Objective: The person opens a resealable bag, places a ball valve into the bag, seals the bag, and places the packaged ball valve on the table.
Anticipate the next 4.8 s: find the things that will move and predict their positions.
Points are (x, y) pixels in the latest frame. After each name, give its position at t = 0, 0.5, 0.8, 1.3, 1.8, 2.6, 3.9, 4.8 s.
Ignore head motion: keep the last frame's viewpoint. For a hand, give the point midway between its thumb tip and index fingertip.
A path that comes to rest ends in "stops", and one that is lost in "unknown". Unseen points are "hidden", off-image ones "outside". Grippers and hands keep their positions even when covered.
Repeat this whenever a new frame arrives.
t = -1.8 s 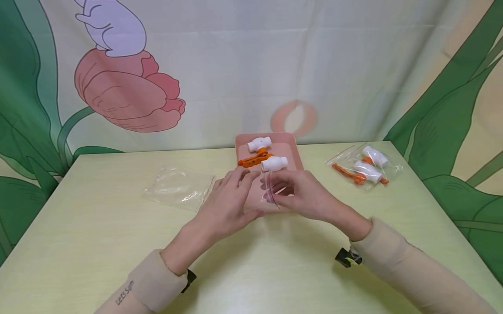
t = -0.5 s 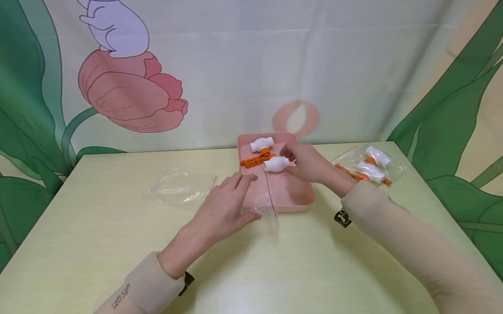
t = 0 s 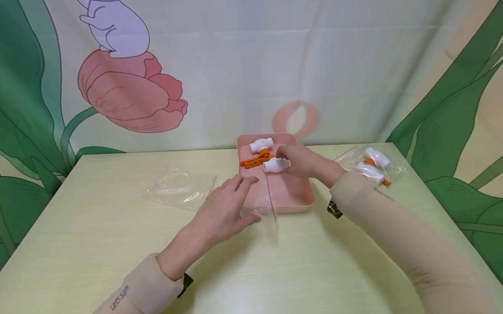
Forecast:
clear resealable bag with red strip: (259, 197) (259, 199) (259, 200) (259, 200) (257, 201) (256, 201) (250, 199) (240, 189)
left hand: (253, 195) (253, 197) (253, 197) (254, 197) (252, 198) (251, 198) (246, 195) (236, 186)

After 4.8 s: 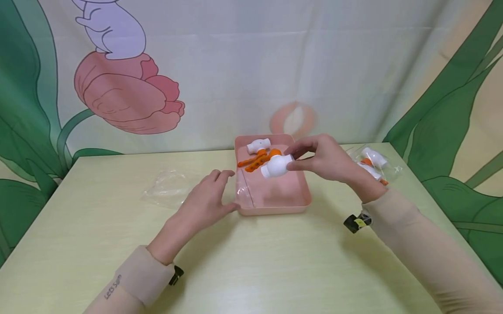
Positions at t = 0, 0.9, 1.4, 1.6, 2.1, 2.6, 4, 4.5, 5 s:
white ball valve with orange handle: (274, 164) (270, 173) (265, 175) (262, 177) (257, 181) (256, 181) (253, 183) (251, 189) (252, 190)
clear resealable bag with red strip: (237, 190) (243, 189) (247, 191) (247, 191) (245, 193) (244, 194) (245, 194) (247, 196) (249, 196)
left hand: (233, 187) (240, 184) (244, 183) (244, 184) (245, 183) (246, 183) (248, 182) (255, 182) (257, 180)
right hand: (277, 162) (274, 167) (268, 171) (266, 172) (262, 174) (260, 175) (258, 177) (254, 183) (254, 182)

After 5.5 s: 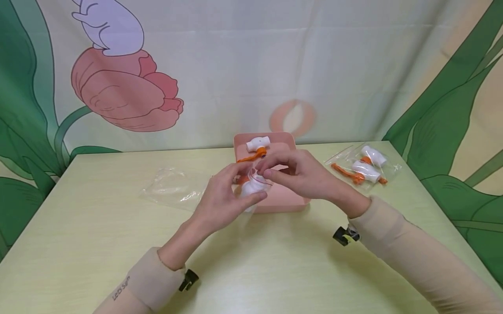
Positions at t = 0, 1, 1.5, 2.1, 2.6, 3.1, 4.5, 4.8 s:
white ball valve with orange handle: (251, 187) (250, 186) (253, 189) (265, 189) (263, 186) (262, 183) (262, 180) (264, 180)
clear resealable bag with red strip: (248, 194) (248, 194) (252, 194) (263, 192) (262, 188) stops
left hand: (254, 177) (250, 174) (252, 173) (244, 167) (242, 166) (241, 167) (240, 158) (246, 160)
right hand: (256, 174) (260, 182) (263, 178) (270, 170) (272, 166) (274, 161) (269, 164) (268, 164)

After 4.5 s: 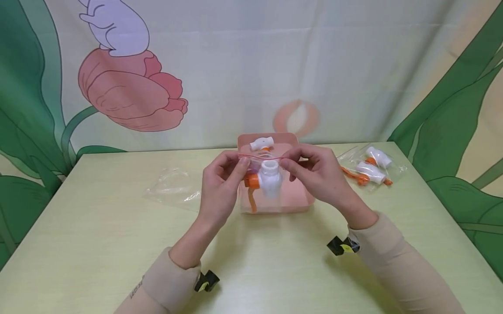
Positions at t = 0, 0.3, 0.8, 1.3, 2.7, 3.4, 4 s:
white ball valve with orange handle: (266, 180) (268, 180) (266, 182) (267, 186) (271, 192) stops
clear resealable bag with red strip: (263, 184) (265, 185) (264, 186) (265, 188) (267, 193) stops
left hand: (244, 158) (250, 160) (252, 164) (255, 165) (261, 171) (259, 171) (257, 170)
right hand: (273, 164) (272, 164) (270, 166) (263, 169) (261, 174) (262, 174) (264, 171)

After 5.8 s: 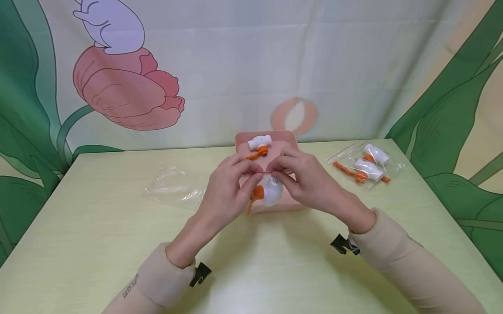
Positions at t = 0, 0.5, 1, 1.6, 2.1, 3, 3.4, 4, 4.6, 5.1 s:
white ball valve with orange handle: (267, 192) (271, 197) (270, 202) (272, 202) (272, 199) (264, 183) (266, 181) (270, 182) (272, 183) (276, 183)
clear resealable bag with red strip: (266, 192) (269, 198) (267, 202) (270, 202) (270, 200) (261, 183) (264, 181) (267, 182) (269, 183) (273, 182)
left hand: (256, 174) (254, 182) (249, 190) (250, 192) (251, 188) (241, 173) (245, 171) (248, 174) (251, 176) (255, 178)
right hand: (265, 174) (270, 179) (273, 184) (276, 179) (279, 171) (257, 184) (258, 184) (262, 183) stops

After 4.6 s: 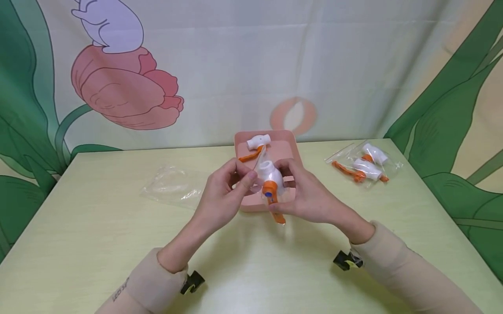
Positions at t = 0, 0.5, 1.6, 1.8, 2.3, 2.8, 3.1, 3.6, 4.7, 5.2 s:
white ball valve with orange handle: (271, 182) (275, 183) (327, 185) (340, 191) (358, 206) (370, 210) (376, 204) (380, 195) (380, 194) hidden
clear resealable bag with red strip: (268, 182) (273, 182) (322, 184) (335, 189) (352, 205) (365, 210) (371, 204) (375, 196) (376, 196) (370, 198)
clear resealable bag with red strip: (175, 187) (175, 187) (175, 187) (175, 187) (175, 187) (175, 187) (175, 187) (181, 186) (188, 188) (191, 187)
left hand: (250, 176) (254, 178) (235, 188) (229, 192) (214, 194) (203, 190) (200, 192) (196, 192) (196, 185) (200, 182)
right hand: (263, 183) (265, 181) (311, 182) (323, 187) (339, 202) (349, 206) (354, 200) (361, 190) (361, 186) (341, 179)

